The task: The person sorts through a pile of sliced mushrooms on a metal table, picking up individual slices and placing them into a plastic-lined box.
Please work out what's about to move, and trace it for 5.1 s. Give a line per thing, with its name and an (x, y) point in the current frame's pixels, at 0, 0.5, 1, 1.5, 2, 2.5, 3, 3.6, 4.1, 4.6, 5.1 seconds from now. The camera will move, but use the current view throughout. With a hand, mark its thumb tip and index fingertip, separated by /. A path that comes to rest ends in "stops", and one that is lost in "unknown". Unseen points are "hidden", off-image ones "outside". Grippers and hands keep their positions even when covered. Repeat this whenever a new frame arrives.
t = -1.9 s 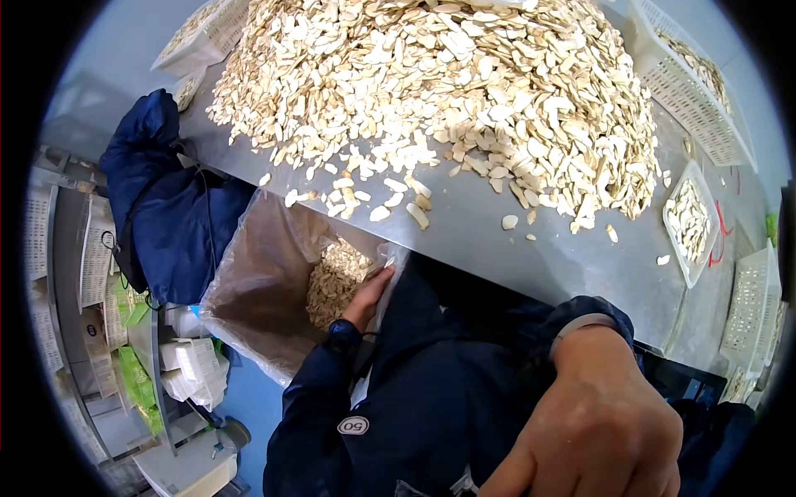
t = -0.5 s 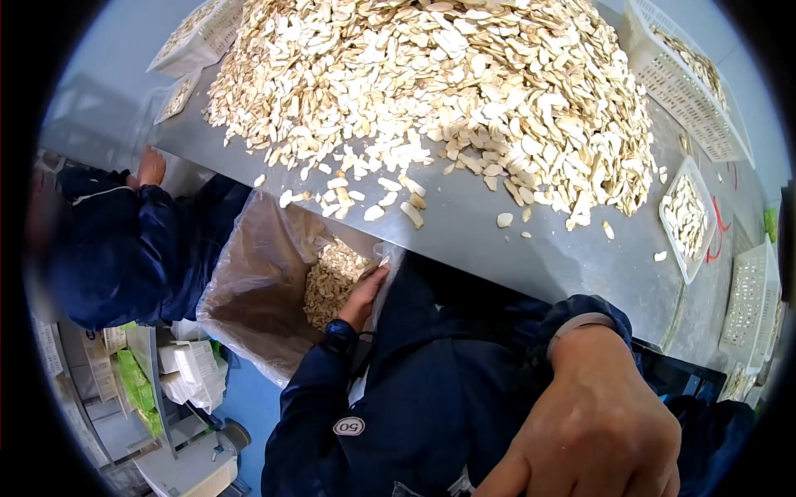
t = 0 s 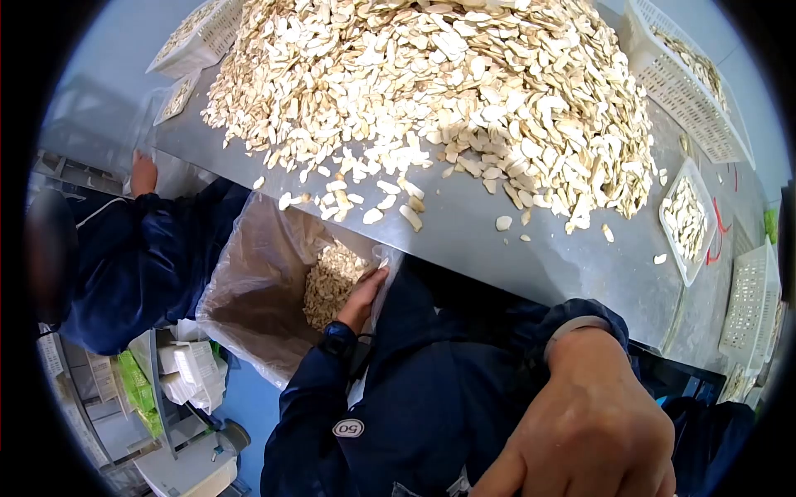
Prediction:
left hand: (386, 268)/(390, 268) (386, 268)/(391, 269) (381, 273)/(386, 268) (382, 269)/(391, 270) (385, 269)/(391, 267) (383, 269)/(389, 267) (383, 270)/(389, 269) (383, 269)/(388, 267) (382, 269)/(385, 266) (387, 268)/(392, 264) (364, 262)/(363, 258)
right hand: outside/(602, 495) (576, 272)/(532, 304) (510, 466)/(502, 442) outside outside/(484, 493) outside (511, 494)/outside (509, 496)/outside (510, 451)/(475, 447) (568, 185)/(541, 220) (400, 294)/(410, 298)

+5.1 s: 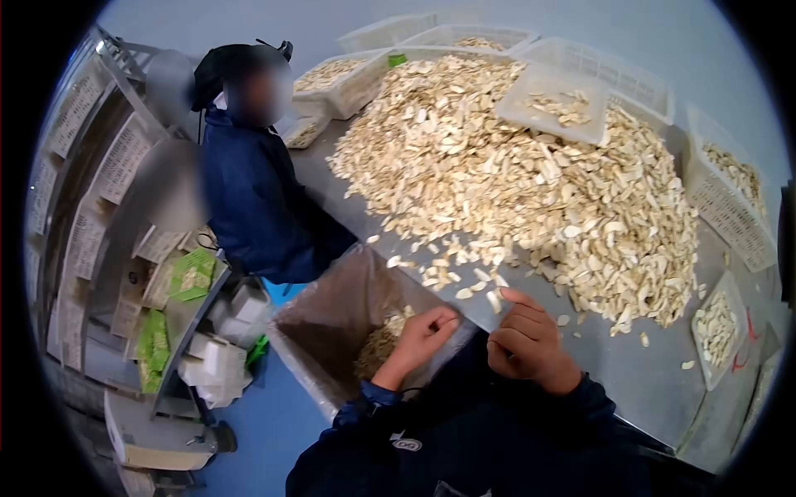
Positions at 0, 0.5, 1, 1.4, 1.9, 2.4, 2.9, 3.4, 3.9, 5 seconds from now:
left hand: (454, 323)/(452, 320) (486, 314)/(484, 301) (489, 310)/(489, 308) (473, 303)/(484, 307) (224, 338)/(247, 337) (386, 288)/(394, 290) (448, 259)/(453, 270) (475, 254)/(470, 250) (526, 315)/(515, 314) (489, 291)/(499, 291)
right hand: (490, 338)/(497, 340) (480, 353)/(491, 356) (485, 352)/(498, 354) (485, 348)/(494, 352) (459, 346)/(463, 348) (470, 337)/(476, 337) (505, 286)/(506, 294) (521, 270)/(518, 281) (528, 258)/(524, 267) (476, 244)/(478, 237)

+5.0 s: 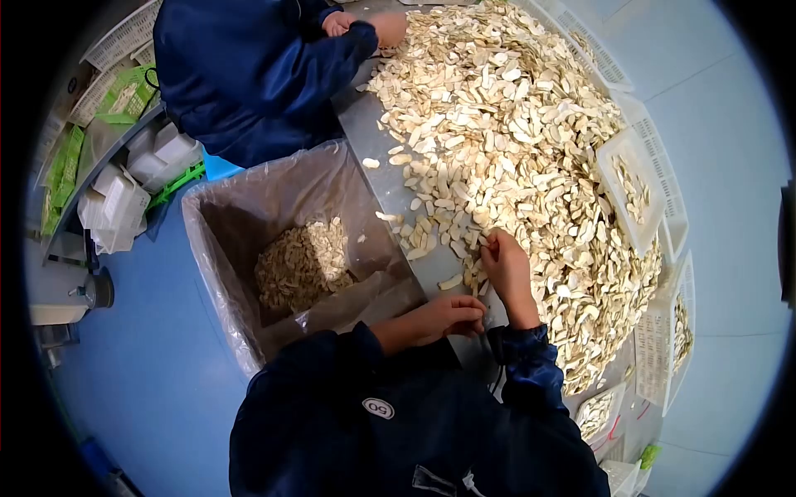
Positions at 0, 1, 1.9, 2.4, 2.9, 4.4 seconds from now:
left hand: (478, 311)/(485, 314) (478, 289)/(491, 293) (484, 298)/(494, 274) (481, 292)/(495, 287) stops
right hand: (484, 248)/(490, 243) (499, 251)/(498, 245) (496, 242)/(502, 230) (495, 237)/(498, 235) (492, 227)/(495, 230) (470, 224)/(476, 225)

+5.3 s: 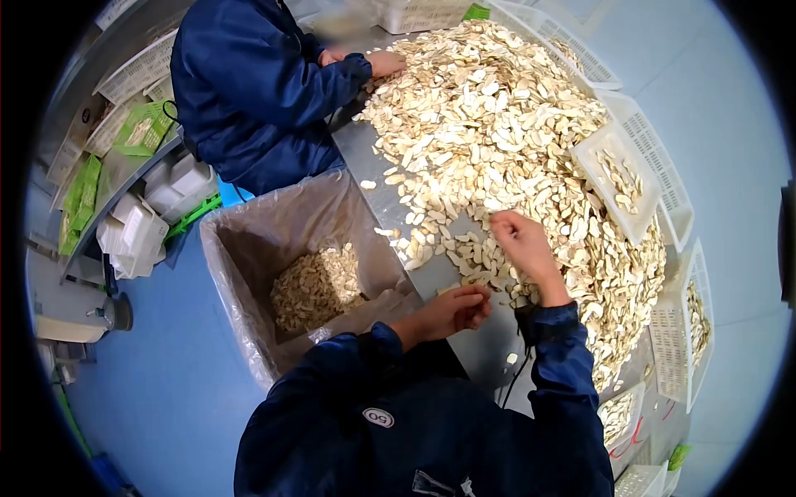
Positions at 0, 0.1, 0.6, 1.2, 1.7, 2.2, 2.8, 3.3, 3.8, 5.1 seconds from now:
handful of mushroom slices: hidden hidden hidden hidden hidden (475, 284) (468, 298) (463, 309) (456, 305) (460, 302)
left hand: (478, 295)/(488, 297) (478, 293)/(481, 304) (477, 291)/(475, 308) (467, 277)/(477, 269) (479, 297)/(493, 294) (469, 276)/(485, 281) (478, 306)/(489, 295) (475, 292)/(488, 287) (471, 292)/(485, 290) (470, 286)/(485, 289)
right hand: (499, 224)/(498, 218) (479, 235)/(479, 227) (455, 258)/(457, 250) (490, 261)/(496, 250) (487, 257)/(489, 247) (499, 265)/(494, 261) (503, 234)/(501, 230) (497, 243)/(494, 250) (491, 217)/(496, 210) (477, 247)/(479, 240)

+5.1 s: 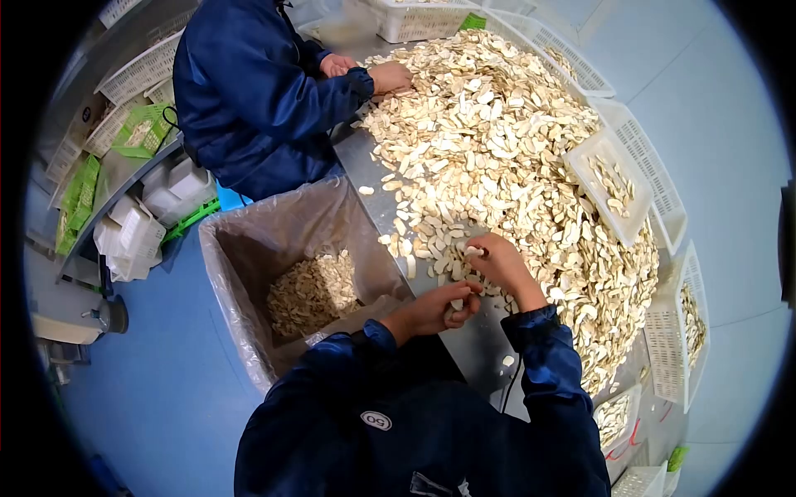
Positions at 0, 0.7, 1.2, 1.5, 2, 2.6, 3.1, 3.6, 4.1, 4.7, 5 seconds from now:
handful of mushroom slices: (456, 304) (456, 307) (454, 307) (456, 301) (452, 306) (448, 309) (443, 314) (449, 313) stops
left hand: (466, 288)/(480, 291) (467, 290)/(482, 291) (466, 290)/(480, 291) (465, 282)/(481, 286) (464, 285)/(479, 294) (451, 283)/(464, 291) (451, 292)/(461, 297) (453, 289)/(464, 294) (450, 293)/(463, 299) (454, 289)/(469, 297) (457, 295)/(468, 302)
right hand: (473, 251)/(474, 244) (497, 238)/(491, 234) (477, 243)/(478, 240) (486, 252)/(487, 250) (482, 252)/(479, 245) (483, 254)/(480, 257) (479, 260)/(478, 253) (480, 277)/(474, 278) (478, 265)/(480, 263) (487, 268)/(485, 267) (489, 270)/(492, 260)

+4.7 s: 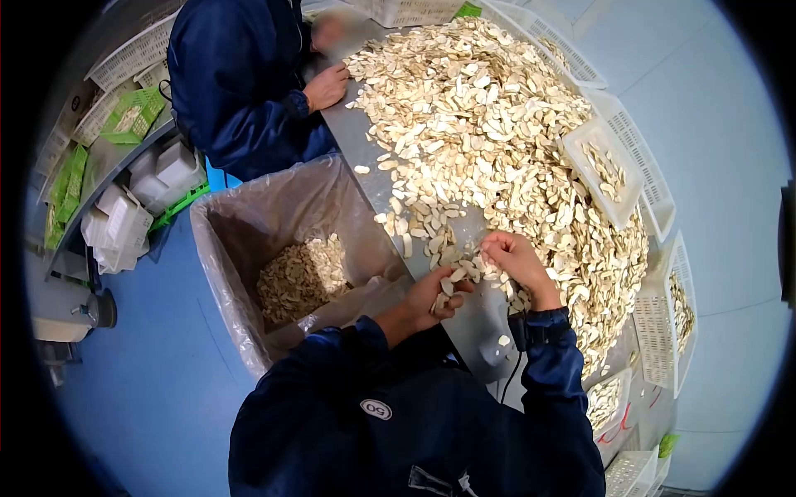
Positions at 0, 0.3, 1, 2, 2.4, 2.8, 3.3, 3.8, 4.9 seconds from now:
handful of mushroom slices: (446, 290) (447, 293) (448, 295) (492, 293) (499, 293) (499, 293) (504, 292) (490, 297) (496, 302)
left hand: (451, 267)/(467, 275) (454, 273)/(466, 280) (457, 272)/(470, 282) (460, 258)/(463, 247) (460, 244)/(461, 236) (462, 259)/(457, 256) (431, 254)/(431, 251) (444, 248)/(447, 236) (483, 234)/(490, 231)
right hand: (484, 246)/(481, 246) (485, 249)/(488, 240) (471, 255)/(471, 248) (495, 276)/(490, 275) (504, 277)/(497, 275) (508, 275)/(499, 270) (515, 279)/(509, 272) (493, 278)/(485, 277) (496, 280)/(490, 278)

